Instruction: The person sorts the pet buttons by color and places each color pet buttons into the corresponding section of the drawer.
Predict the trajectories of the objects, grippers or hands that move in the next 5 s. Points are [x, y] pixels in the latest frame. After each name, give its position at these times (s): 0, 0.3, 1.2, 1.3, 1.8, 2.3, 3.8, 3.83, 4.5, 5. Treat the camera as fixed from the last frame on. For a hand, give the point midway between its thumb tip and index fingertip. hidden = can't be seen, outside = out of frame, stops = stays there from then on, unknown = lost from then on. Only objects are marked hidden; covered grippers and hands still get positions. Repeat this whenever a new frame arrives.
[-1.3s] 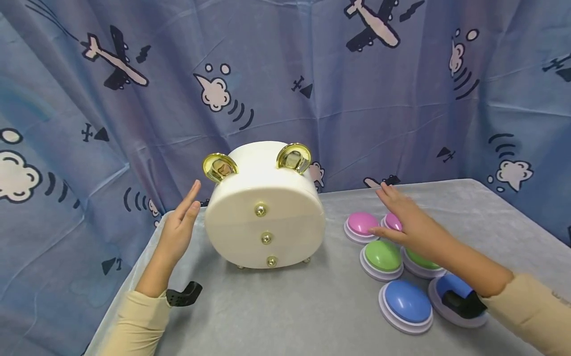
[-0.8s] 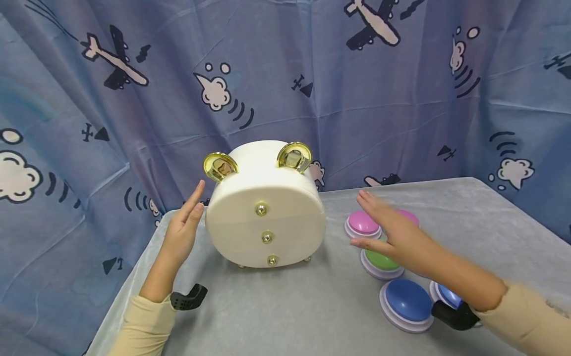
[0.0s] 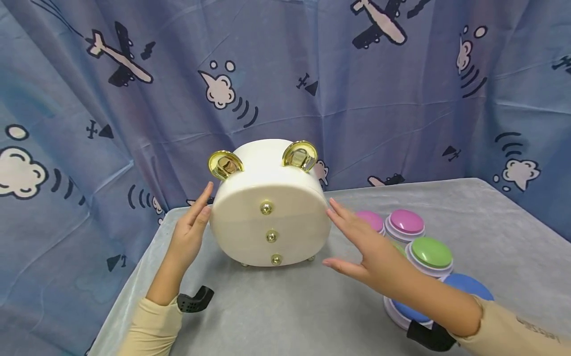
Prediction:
cream top drawer with gold knob: [267, 202] [267, 202] [267, 202] [267, 202] [266, 201] [266, 200] [266, 242] [266, 242] [268, 246] [268, 246]
right hand: [336, 234] [317, 235] [283, 225] [282, 222] [273, 212] [269, 207] [267, 258] [267, 258] [270, 264] [269, 268]

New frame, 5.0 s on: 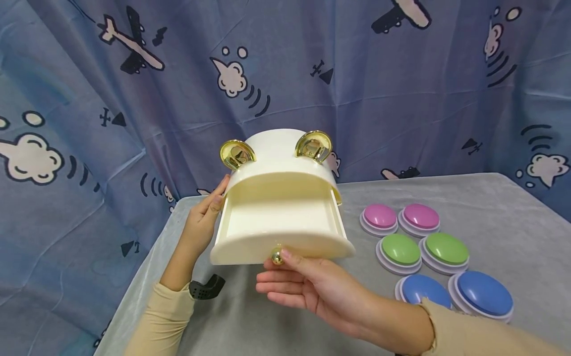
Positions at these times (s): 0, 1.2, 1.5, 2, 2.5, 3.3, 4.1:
right hand: [281, 262] [382, 173] [393, 177] [392, 190] [392, 199] [386, 214] [383, 209]

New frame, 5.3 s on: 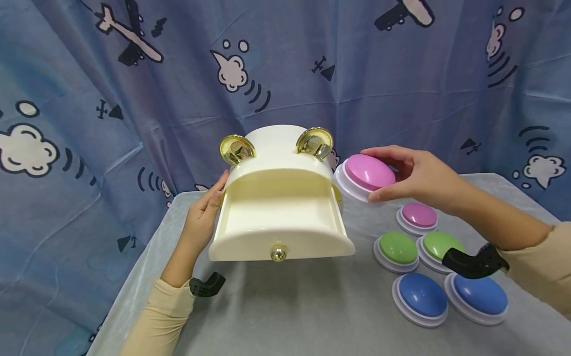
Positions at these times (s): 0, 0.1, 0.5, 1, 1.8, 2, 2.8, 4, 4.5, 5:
pink pet button: [366, 177] [361, 175] [336, 171] [292, 179] [256, 196] [255, 201] [252, 209] stops
right hand: [373, 176] [369, 174] [343, 169] [301, 176] [264, 195] [262, 200] [257, 207] [262, 203] [302, 185] [380, 170]

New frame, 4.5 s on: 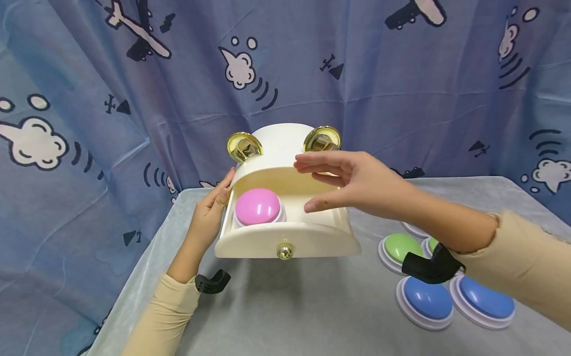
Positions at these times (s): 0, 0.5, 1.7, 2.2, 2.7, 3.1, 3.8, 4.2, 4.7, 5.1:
pink pet button: [415, 228] [415, 228] [415, 228] [415, 228] [419, 222] [422, 217] [402, 180] [383, 178] [374, 175] [363, 179]
right hand: [310, 185] [389, 171] [447, 198] unknown

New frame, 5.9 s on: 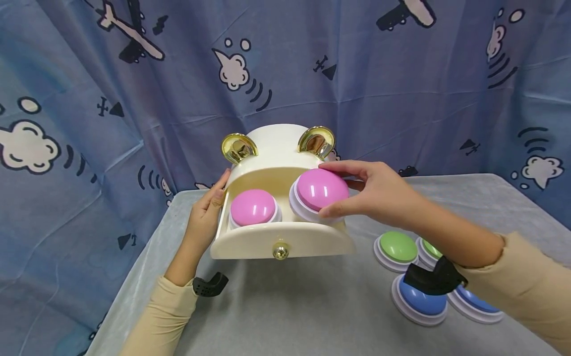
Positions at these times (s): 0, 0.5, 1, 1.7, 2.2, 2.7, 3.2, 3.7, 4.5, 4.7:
pink pet button: [319, 193] [310, 200] [307, 206] stops
right hand: [328, 189] [319, 199] [315, 205] [313, 205] [315, 202] [317, 201] [321, 200] [335, 200] [308, 278] [303, 276]

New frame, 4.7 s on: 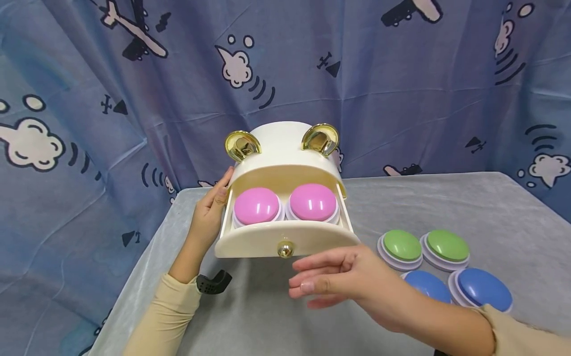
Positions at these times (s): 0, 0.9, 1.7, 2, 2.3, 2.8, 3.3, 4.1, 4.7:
cream top drawer with gold knob: [285, 233] [285, 233] [283, 218] [282, 209] [282, 201] [282, 191] [282, 186] stops
pink pet button: [257, 208] [257, 208] [258, 195] [257, 186] [257, 179] [259, 173] hidden hidden hidden
pink pet button: [312, 204] [312, 204] [309, 192] [309, 184] [307, 177] [305, 171] hidden hidden hidden
right hand: [307, 275] [289, 258] [284, 233] [283, 223] [285, 215] [287, 203] [287, 197] stops

